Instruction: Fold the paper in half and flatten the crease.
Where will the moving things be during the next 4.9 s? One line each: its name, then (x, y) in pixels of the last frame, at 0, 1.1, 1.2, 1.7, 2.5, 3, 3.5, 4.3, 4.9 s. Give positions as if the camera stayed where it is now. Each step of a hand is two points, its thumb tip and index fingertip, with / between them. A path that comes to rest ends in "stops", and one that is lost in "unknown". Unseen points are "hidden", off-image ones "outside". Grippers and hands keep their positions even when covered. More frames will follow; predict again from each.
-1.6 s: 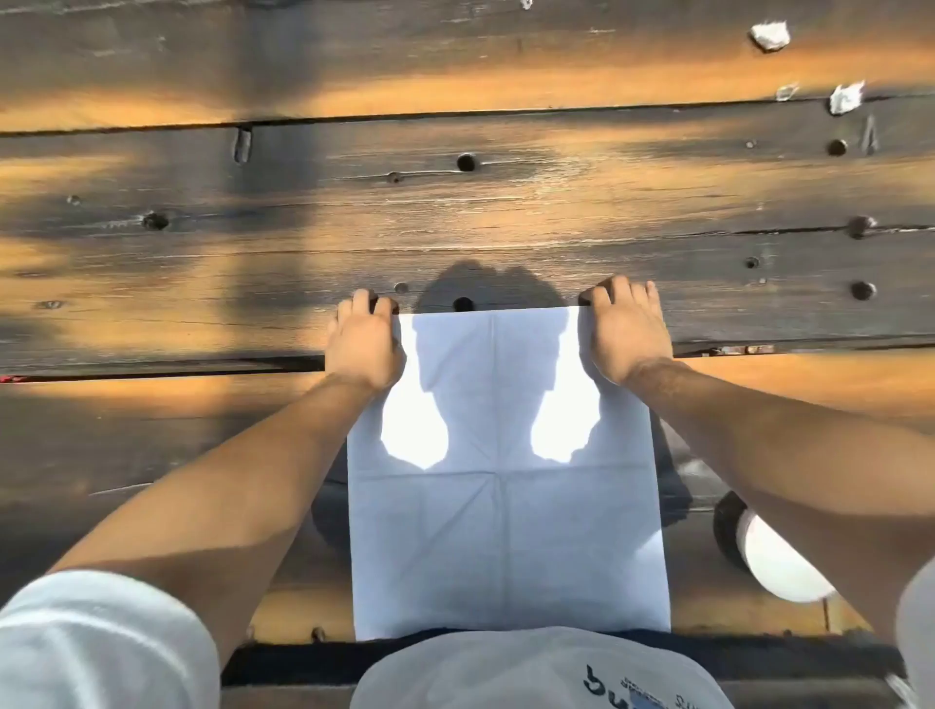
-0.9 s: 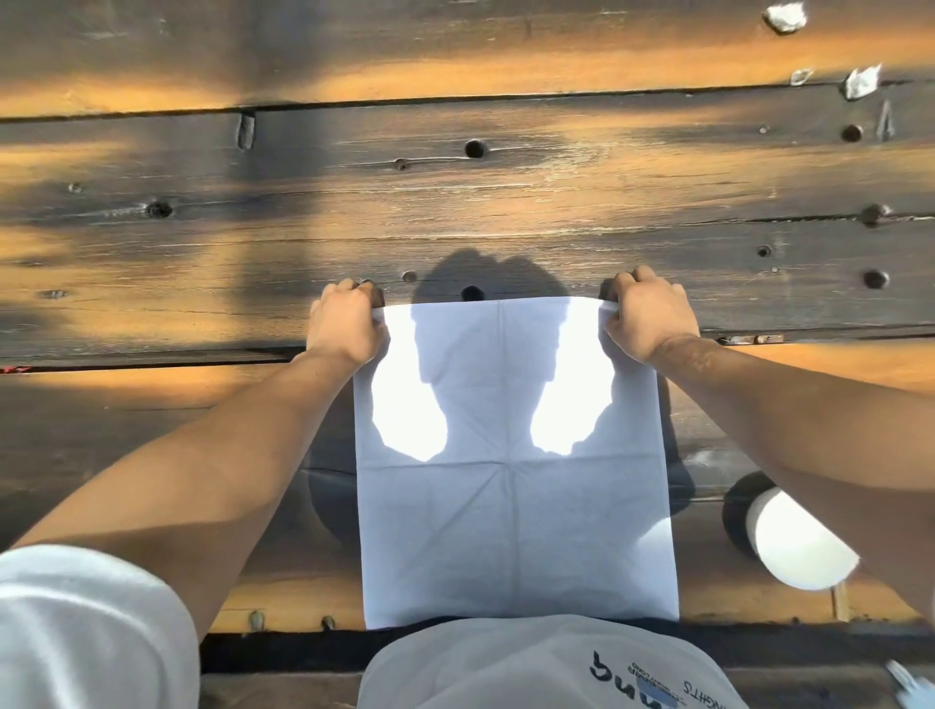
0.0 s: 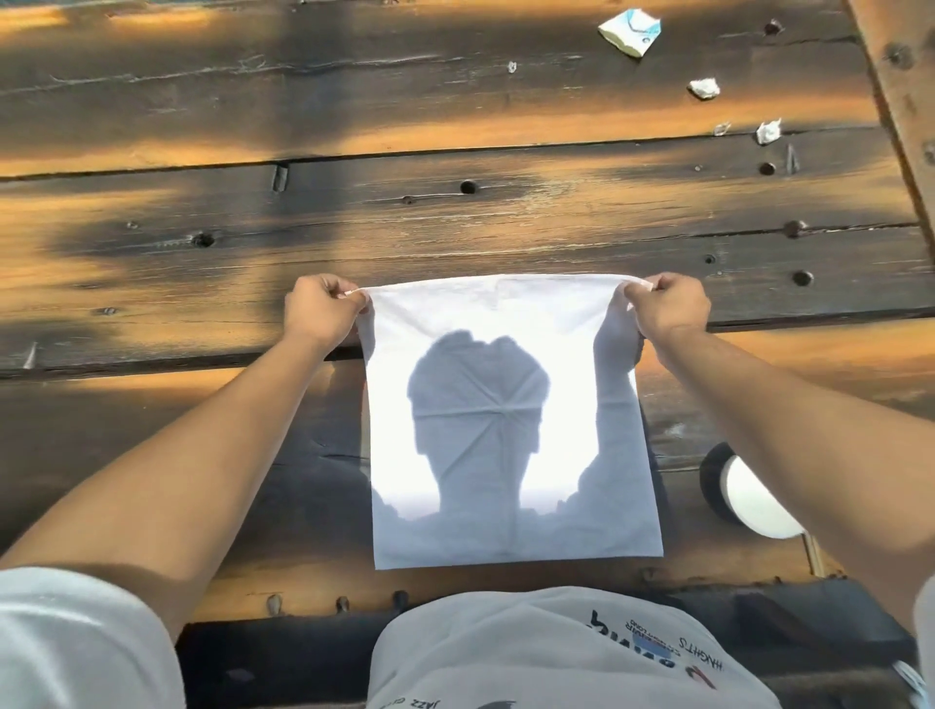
white paper sheet: (507, 415) (522, 495) (525, 505) (519, 497) (519, 489) (522, 491) (523, 493) (536, 492) (549, 496)
left hand: (359, 294)/(363, 305) (367, 524)/(363, 520) (369, 542)/(365, 538) (370, 571)/(367, 570) (372, 570)/(369, 563) (370, 565)/(370, 564) (373, 563)/(372, 564) (386, 582)/(388, 575) (430, 583)/(414, 576)
right hand: (631, 283)/(637, 299) (679, 510)/(686, 496) (676, 530)/(683, 515) (667, 562)/(674, 546) (657, 570)/(662, 556) (664, 573)/(671, 563) (659, 570)/(663, 582) (686, 554)/(686, 552) (685, 545)/(682, 544)

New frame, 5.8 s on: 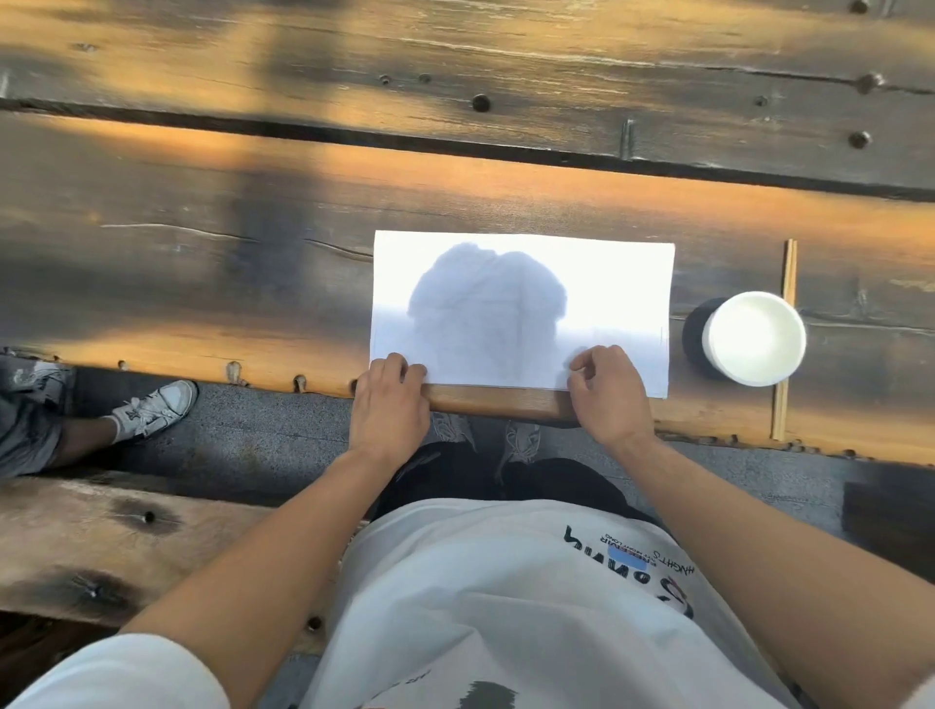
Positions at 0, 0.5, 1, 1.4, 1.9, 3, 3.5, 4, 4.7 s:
white paper sheet: (522, 311) (509, 311) (471, 310) (472, 300) (459, 282) (524, 294) stops
left hand: (412, 392)/(416, 376) (371, 384)/(368, 375) (376, 371)/(369, 362) (379, 376)/(369, 362) (355, 326)/(357, 298) (430, 280)/(397, 233) (426, 283)/(399, 231) (479, 280)/(465, 226) (527, 300)/(517, 252)
right hand: (584, 372)/(575, 368) (489, 367)/(477, 367) (405, 247)/(395, 233) (396, 227)/(391, 229) (408, 231)/(400, 203) (468, 278)/(485, 232) (564, 276)/(591, 230) (550, 271)/(576, 230) (599, 277)/(629, 242)

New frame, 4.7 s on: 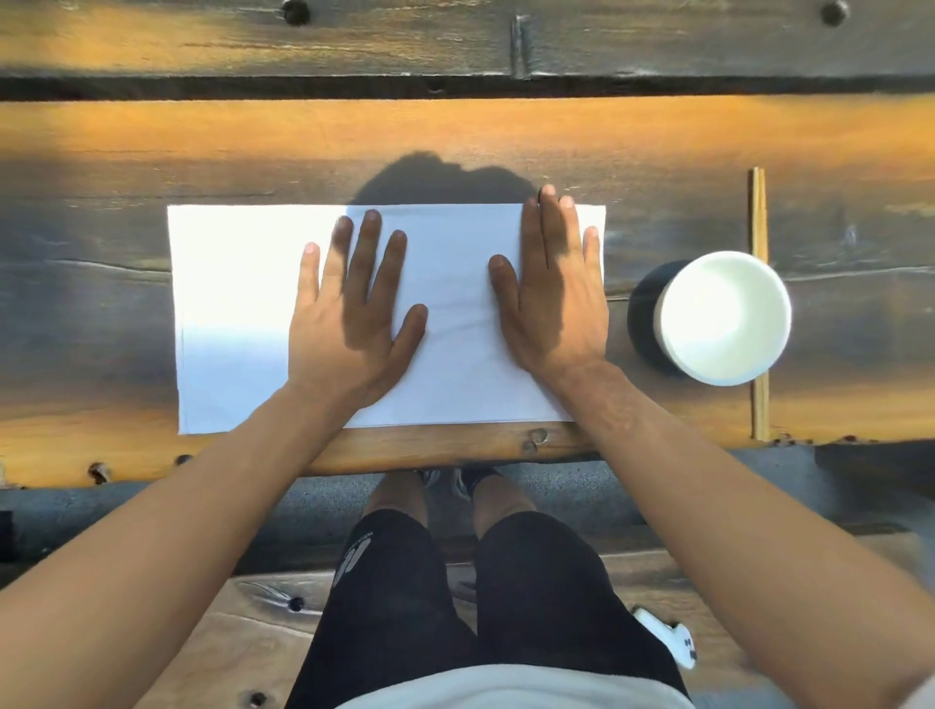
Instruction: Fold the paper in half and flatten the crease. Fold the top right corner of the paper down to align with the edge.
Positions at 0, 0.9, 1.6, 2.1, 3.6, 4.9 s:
white paper sheet: (392, 316) (392, 316) (392, 316) (392, 316) (392, 316) (317, 315)
left hand: (410, 303)/(385, 235) (464, 279)/(449, 215) (347, 292)/(322, 225) (306, 285)/(287, 225) (291, 307)/(261, 238) (334, 302)/(340, 264)
right hand: (504, 257)/(540, 200) (494, 252)/(515, 193) (485, 257)/(512, 193) (356, 269)/(367, 216) (392, 277)/(418, 213) (511, 227)/(514, 214)

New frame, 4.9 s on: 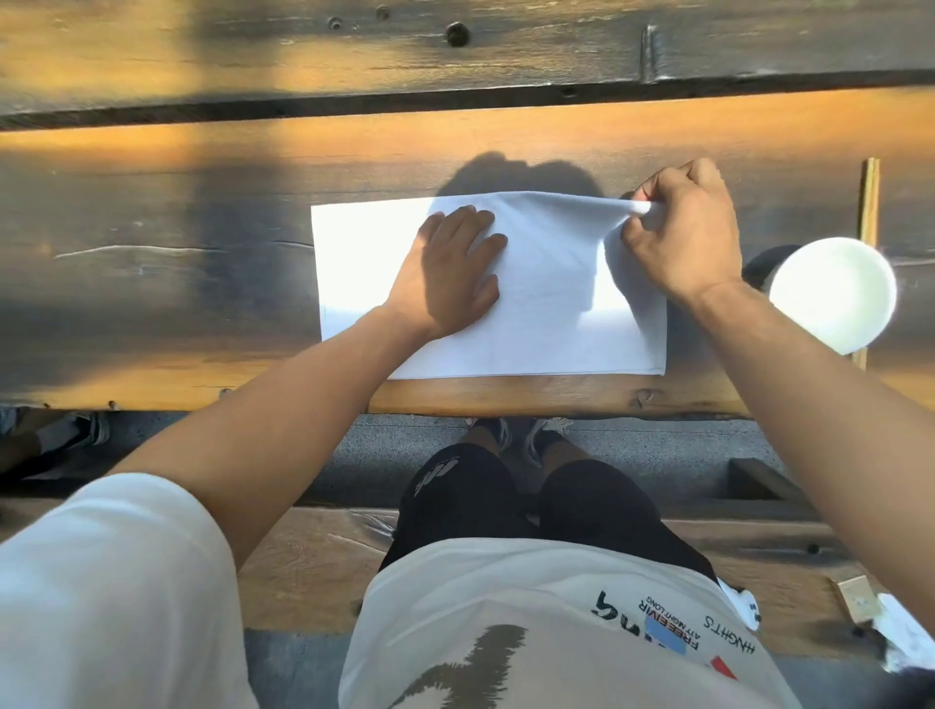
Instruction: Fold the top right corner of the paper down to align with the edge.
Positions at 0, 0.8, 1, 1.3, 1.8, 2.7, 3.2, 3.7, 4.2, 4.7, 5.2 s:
white paper sheet: (494, 287) (470, 295) (468, 296) (466, 297) stops
left hand: (478, 278)/(483, 247) (450, 244)/(473, 232) (455, 245)/(475, 229) (456, 239)/(477, 222) (465, 238)/(480, 219) (487, 242)/(481, 210) (486, 234)/(487, 189) (449, 225)/(486, 176) (503, 266)/(500, 216) (508, 276)/(502, 217) (519, 275)/(505, 211)
right hand: (637, 217)/(639, 206) (541, 355)/(526, 327) (532, 361)/(518, 337) (522, 362)/(508, 339) (524, 359)/(504, 343) (521, 372)/(504, 343) (527, 377)/(510, 341) (526, 365)/(508, 338) (511, 291)/(523, 242) (531, 335)/(566, 275) (609, 395)/(650, 342)

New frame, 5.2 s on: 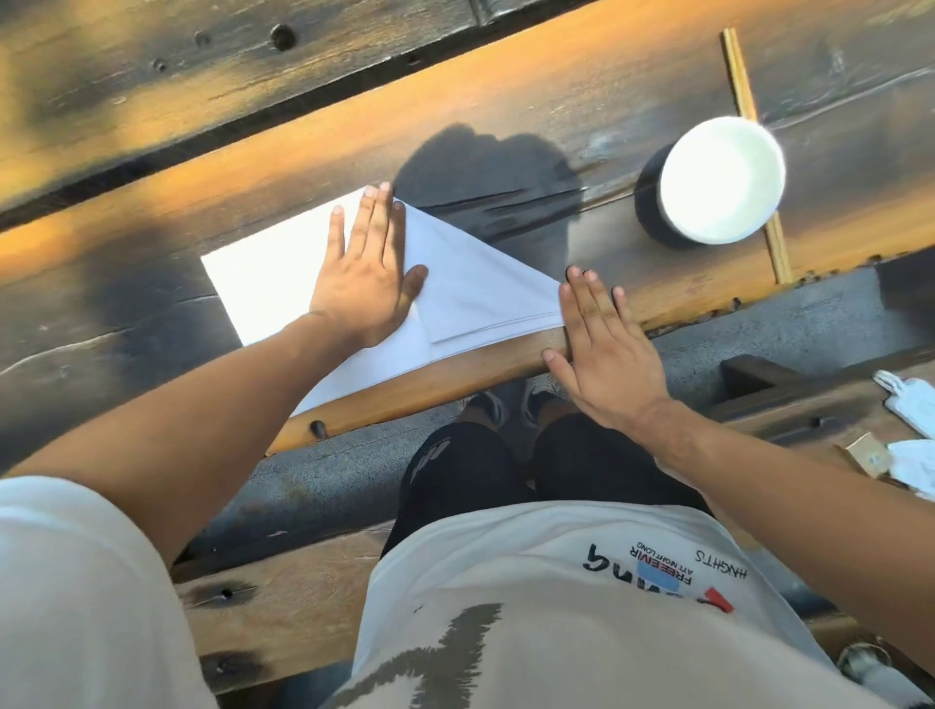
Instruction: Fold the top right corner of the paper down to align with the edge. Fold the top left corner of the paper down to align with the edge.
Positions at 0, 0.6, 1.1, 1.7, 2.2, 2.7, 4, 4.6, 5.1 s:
left hand: (422, 258)/(391, 199) (530, 308)/(527, 253) (450, 252)/(437, 192) (415, 240)/(395, 175) (388, 212)/(366, 154) (417, 258)/(401, 195) (250, 290)/(225, 257) (200, 282)/(195, 264) (200, 285)/(209, 279)
right hand: (550, 345)/(573, 281) (543, 333)/(559, 268) (542, 333)/(560, 268) (427, 291)/(432, 220) (416, 283)/(425, 219) (449, 293)/(472, 226) (411, 290)/(398, 248) (383, 191)/(360, 180) (386, 196)/(374, 187)

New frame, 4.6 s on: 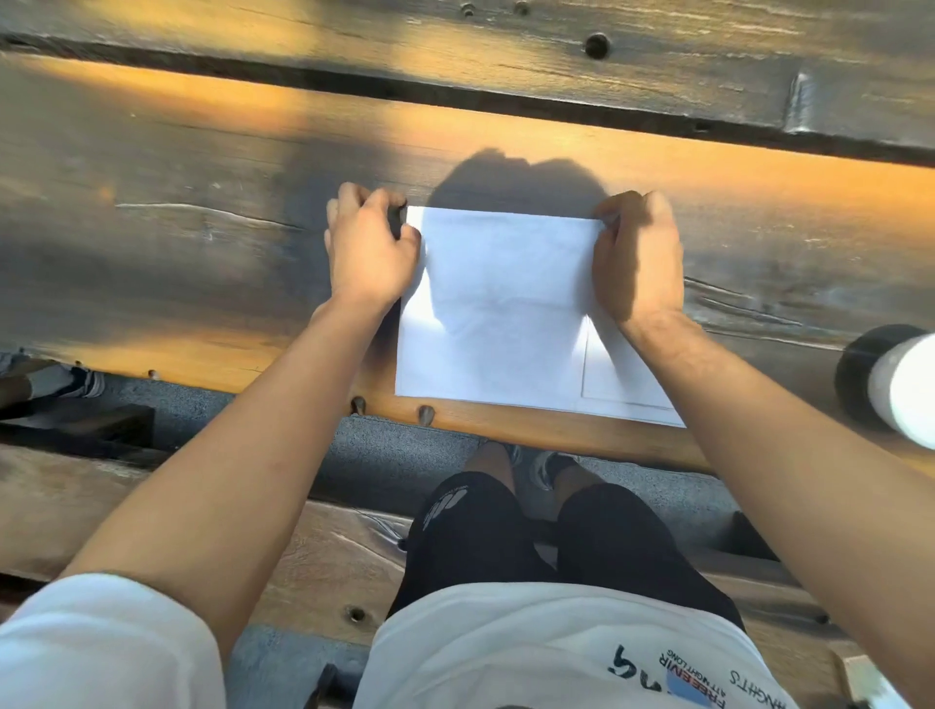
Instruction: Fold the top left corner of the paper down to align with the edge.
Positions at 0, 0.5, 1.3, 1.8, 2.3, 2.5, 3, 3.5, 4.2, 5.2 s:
white paper sheet: (552, 319) (556, 318) (575, 331) (583, 338) stops
left hand: (400, 223)/(399, 202) (403, 226)/(410, 224) (508, 342)/(515, 330) (544, 399)/(551, 391) (555, 397)/(562, 389) (559, 402)/(567, 394) (564, 404)/(571, 395) (567, 401)/(569, 399) (569, 402)/(567, 399) (583, 277)/(572, 226)
right hand: (627, 232)/(604, 209) (622, 236)/(607, 220) (632, 235)/(606, 224) (628, 232)/(605, 222) (621, 234)/(603, 222) (620, 235)/(603, 222) (620, 222)/(609, 228) (617, 226)/(609, 227) (598, 213)/(612, 224) (596, 215)/(612, 226)

